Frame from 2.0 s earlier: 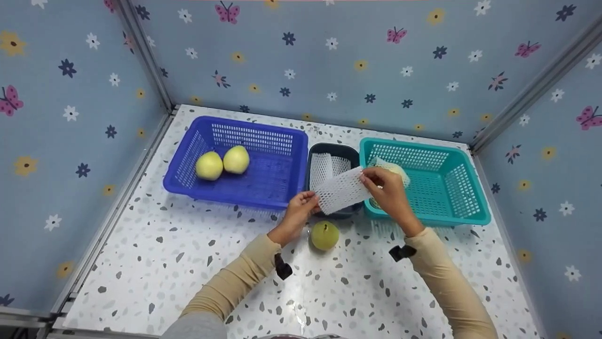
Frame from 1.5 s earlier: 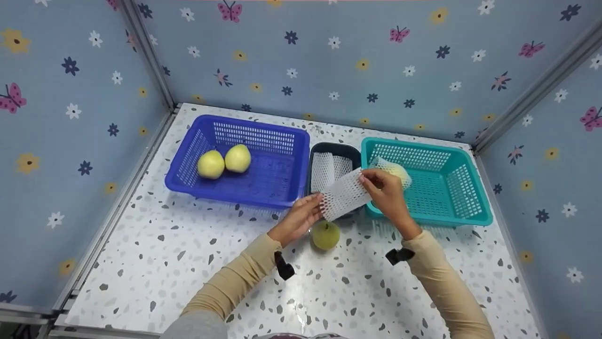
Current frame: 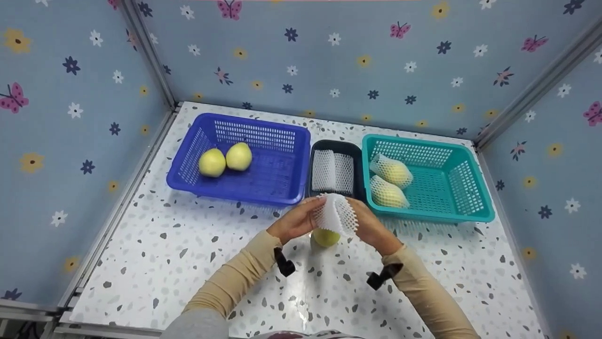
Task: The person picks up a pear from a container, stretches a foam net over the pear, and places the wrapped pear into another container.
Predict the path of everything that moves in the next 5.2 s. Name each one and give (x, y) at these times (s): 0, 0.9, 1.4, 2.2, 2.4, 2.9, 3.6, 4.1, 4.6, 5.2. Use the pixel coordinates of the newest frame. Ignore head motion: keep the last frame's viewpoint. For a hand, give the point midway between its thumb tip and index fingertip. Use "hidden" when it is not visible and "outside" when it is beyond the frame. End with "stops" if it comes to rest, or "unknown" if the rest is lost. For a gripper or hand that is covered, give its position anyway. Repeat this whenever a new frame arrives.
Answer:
yellow-green pear: (325, 236) (325, 236) (325, 236) (327, 234) (327, 234) (326, 236) (333, 228) (329, 222) (333, 218) (342, 209)
white foam net: (335, 215) (330, 222) (328, 229) (327, 233) (327, 234) (326, 235) (333, 229) (329, 222) (333, 216) (341, 208)
left hand: (322, 194) (310, 205) (310, 210) (305, 213) (306, 215) (308, 215) (317, 210) stops

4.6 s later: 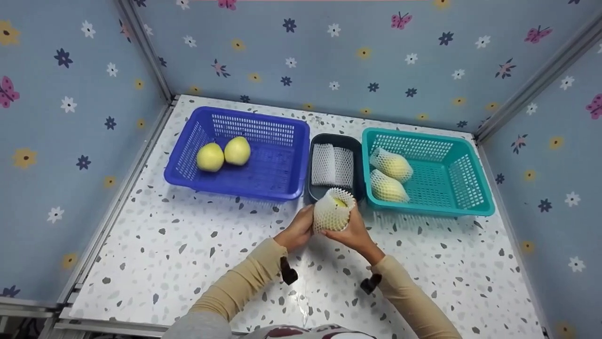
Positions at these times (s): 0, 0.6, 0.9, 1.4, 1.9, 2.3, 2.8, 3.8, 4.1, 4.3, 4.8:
yellow-green pear: (333, 213) (342, 205) (359, 189) (398, 158) (418, 160) (427, 171) (423, 184) (424, 191) stops
white foam net: (333, 211) (341, 203) (358, 186) (397, 153) (416, 156) (425, 168) (422, 179) (422, 186) stops
left hand: (317, 200) (317, 202) (317, 199) (291, 177) (280, 177) (277, 180) stops
right hand: (324, 210) (335, 201) (350, 186) (388, 156) (409, 157) (419, 168) (417, 180) (397, 171) (373, 184) (367, 189) (365, 196)

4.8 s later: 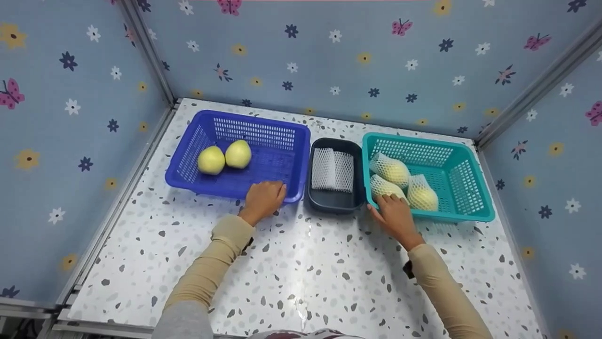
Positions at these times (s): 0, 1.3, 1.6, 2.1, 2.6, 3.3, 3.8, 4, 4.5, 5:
yellow-green pear: (211, 161) (211, 161) (217, 156) (217, 154) (218, 158) (222, 154) (255, 159) (268, 165) (302, 189) (328, 210)
left hand: (274, 187) (228, 154) (214, 149) (209, 150) (209, 154) (215, 151) (248, 155) (262, 161) (295, 184) (321, 205)
right hand: (365, 200) (364, 200) (364, 201) (364, 201) (364, 202) (364, 199) (364, 199) (364, 199) (364, 197) (336, 201)

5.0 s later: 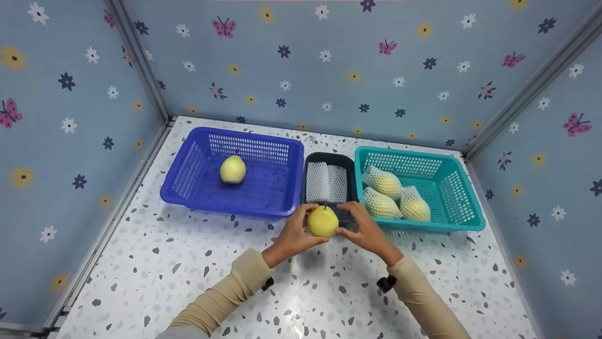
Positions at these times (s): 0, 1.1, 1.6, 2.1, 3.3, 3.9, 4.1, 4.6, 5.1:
yellow-green pear: (323, 221) (323, 245) (323, 250) stops
white foam net: (317, 181) (317, 181) (317, 181) (317, 181) (317, 181) (316, 181) (317, 180) (321, 174) (333, 168)
left hand: (316, 218) (318, 243) (317, 248) stops
right hand: (330, 214) (317, 241) (316, 245) (321, 228) (311, 190) (312, 190) (314, 191) (321, 171) (340, 159)

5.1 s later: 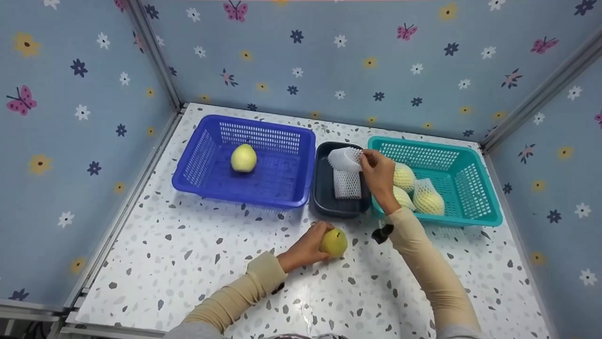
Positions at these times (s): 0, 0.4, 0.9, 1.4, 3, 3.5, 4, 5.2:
white foam net: (345, 159) (353, 174) (351, 189) (347, 196) (344, 211) (341, 225) (338, 235) (334, 243)
left hand: (326, 239) (327, 238) (312, 191) (317, 188) (323, 198) (325, 206) (321, 215) (315, 224)
right hand: (353, 149) (369, 164) (370, 180) (367, 186) (343, 194) (344, 206) (340, 214) (338, 225)

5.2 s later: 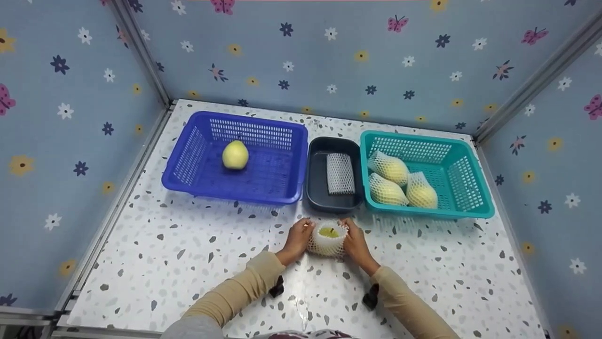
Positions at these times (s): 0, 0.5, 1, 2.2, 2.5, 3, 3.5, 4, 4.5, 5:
yellow-green pear: (327, 238) (327, 239) (327, 231) (327, 213) (327, 213) (331, 210) (349, 200) (390, 179) (430, 171) (452, 172)
white foam net: (327, 239) (327, 237) (327, 230) (328, 210) (327, 208) (331, 208) (349, 196) (390, 174) (429, 167) (451, 168)
left hand: (308, 220) (306, 221) (308, 214) (312, 200) (309, 199) (311, 200) (310, 200) (297, 188) (280, 181) (271, 184)
right hand: (332, 221) (334, 223) (332, 209) (325, 204) (319, 207) (323, 205) (340, 193) (382, 173) (421, 165) (446, 168)

